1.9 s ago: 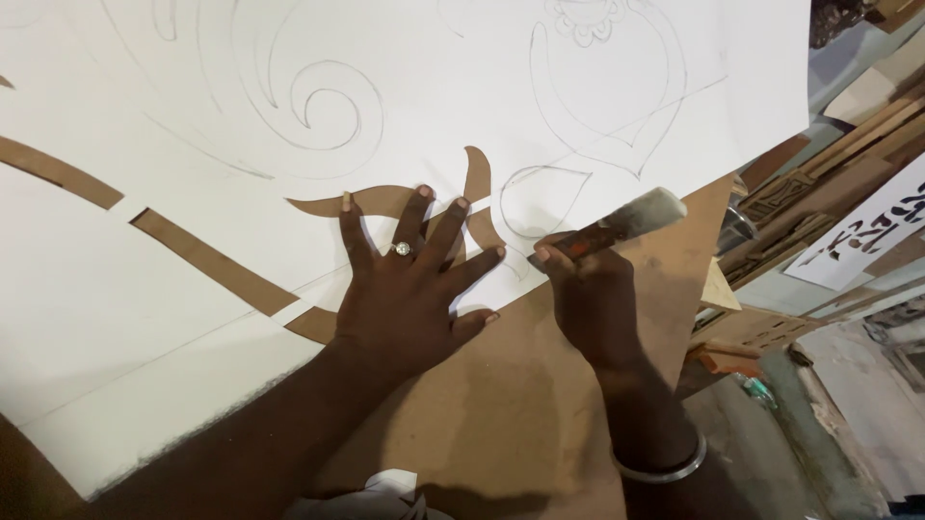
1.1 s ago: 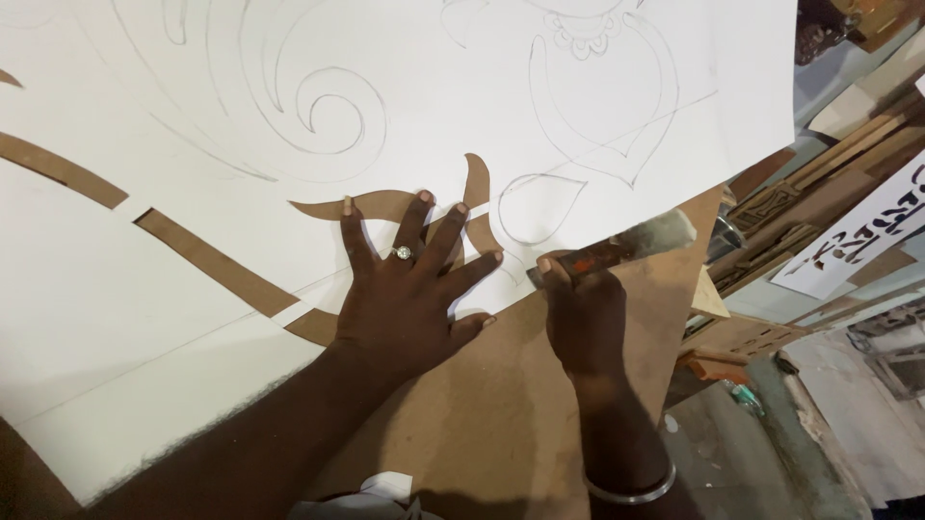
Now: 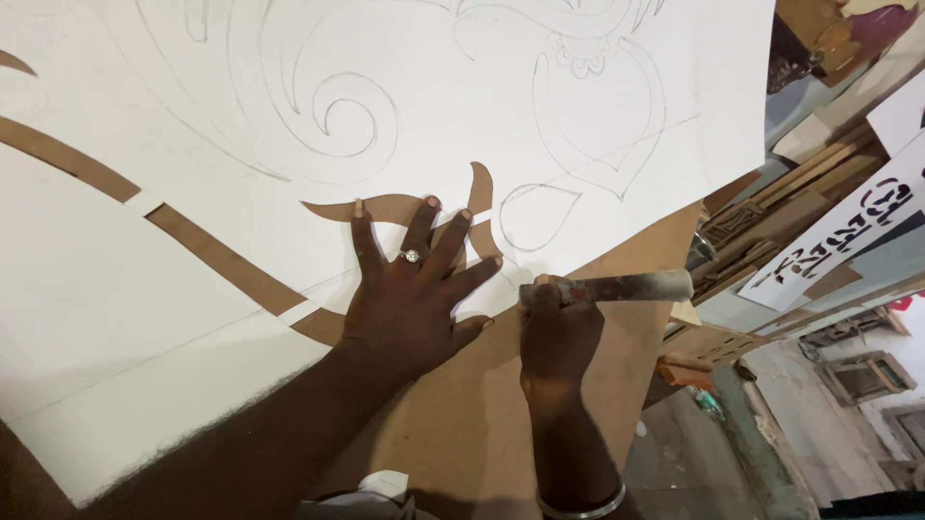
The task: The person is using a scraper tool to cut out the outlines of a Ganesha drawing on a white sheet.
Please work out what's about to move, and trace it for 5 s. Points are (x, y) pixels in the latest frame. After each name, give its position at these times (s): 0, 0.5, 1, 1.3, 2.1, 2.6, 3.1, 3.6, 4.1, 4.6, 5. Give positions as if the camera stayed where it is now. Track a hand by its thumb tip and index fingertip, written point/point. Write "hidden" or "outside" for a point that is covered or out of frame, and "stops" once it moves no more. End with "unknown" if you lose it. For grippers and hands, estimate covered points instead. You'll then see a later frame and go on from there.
metal scraper blade: (607, 289) (601, 294) (600, 294) (609, 310) (588, 286) (590, 269) (614, 298) (596, 297) (591, 302) (592, 302) (590, 287)
right hand: (542, 283)/(537, 288) (540, 286)/(522, 293) (540, 288)/(525, 291) (552, 295)/(535, 298) (527, 272)/(510, 283) (528, 264)/(510, 287) (559, 280)/(545, 282) (537, 276)/(528, 271) (549, 264)/(527, 237) (549, 262)/(531, 238) (534, 248)/(518, 227)

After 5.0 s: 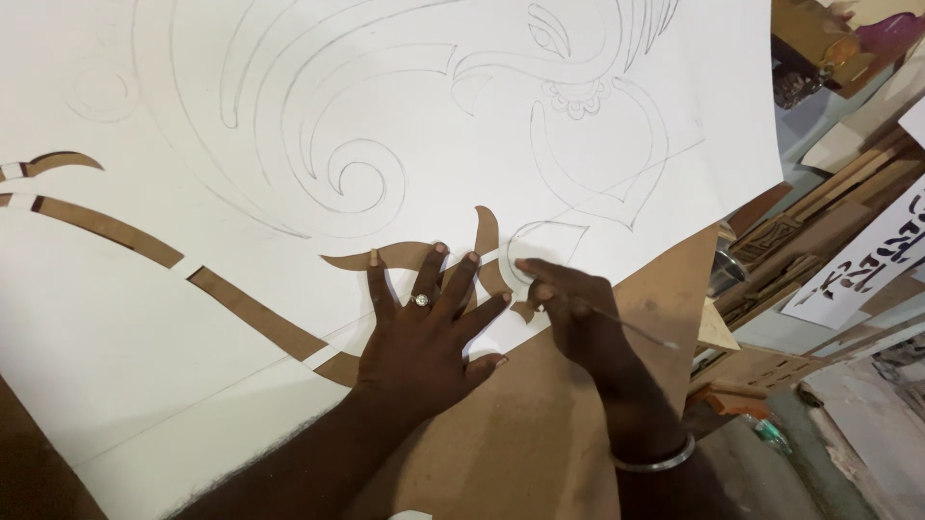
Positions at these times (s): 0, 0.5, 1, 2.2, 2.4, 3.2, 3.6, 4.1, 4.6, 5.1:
metal scraper blade: (603, 312) (630, 353) (578, 292) (553, 287) (551, 289) (698, 315) (713, 306) (712, 294) stops
white sheet with Ganesha drawing: (384, 208) (384, 208) (384, 208) (384, 208) (384, 208) (384, 208) (389, 200) (386, 198) (390, 199) (404, 191)
left hand: (499, 364)/(501, 293) (493, 370)/(499, 293) (496, 375)/(496, 299) (496, 373)/(495, 298) (496, 373)/(494, 298) (488, 372)/(490, 299) (479, 372)/(485, 300) (477, 376)/(485, 298) stops
right hand: (540, 282)/(524, 264) (572, 356)/(534, 334) (524, 313)/(523, 313) (515, 315)/(511, 304) (515, 317)/(511, 306) (617, 300)/(629, 290) (700, 281)/(672, 275) (680, 278)/(654, 271) (676, 286)/(650, 287) (673, 293)/(646, 299)

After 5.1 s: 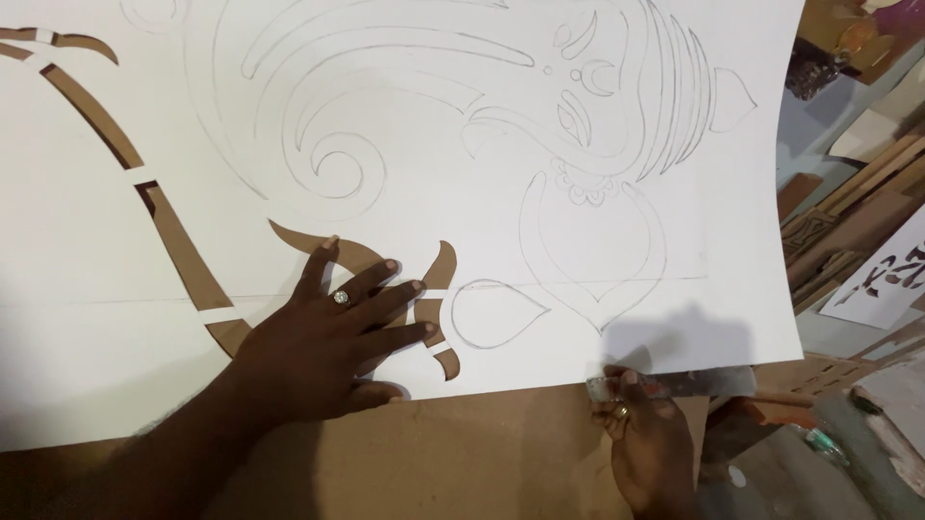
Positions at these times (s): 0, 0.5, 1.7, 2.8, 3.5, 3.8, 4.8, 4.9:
metal scraper blade: (673, 384) (669, 384) (549, 491) (549, 491) (584, 354) (563, 284) (543, 255) (542, 259)
left hand: (402, 405)/(431, 327) (445, 375)/(447, 309) (447, 365)/(444, 300) (448, 366)/(442, 302) (448, 363)/(444, 302) (448, 364)/(444, 301) (449, 373)/(444, 302) (449, 374)/(443, 301)
right hand: (635, 374)/(608, 372) (628, 374)/(604, 374) (500, 470)/(497, 447) (499, 465)/(498, 445) (522, 346)/(513, 339) (504, 282)/(497, 291) (489, 275)/(486, 285) (490, 279)/(487, 289)

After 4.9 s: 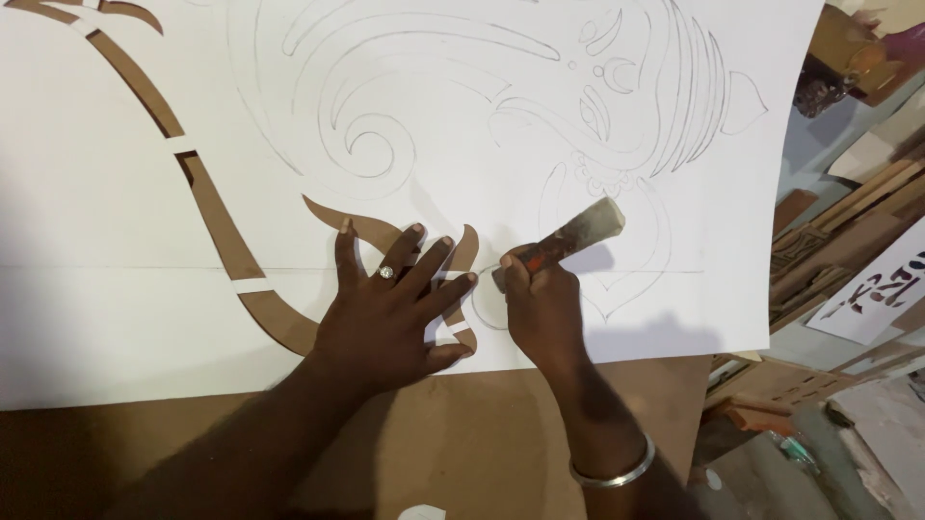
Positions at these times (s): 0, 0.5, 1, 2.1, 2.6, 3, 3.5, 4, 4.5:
metal scraper blade: (562, 243) (563, 285) (561, 298) (585, 262) (574, 233) (568, 261) (565, 294) (565, 306) (624, 283)
right hand: (509, 259)/(504, 269) (508, 298)/(504, 310) (508, 314)/(504, 327) (526, 260)/(518, 268) (521, 248)/(516, 258) (515, 280)/(514, 285) (514, 312)/(510, 320) (512, 322)/(510, 328) (561, 279)/(552, 283)

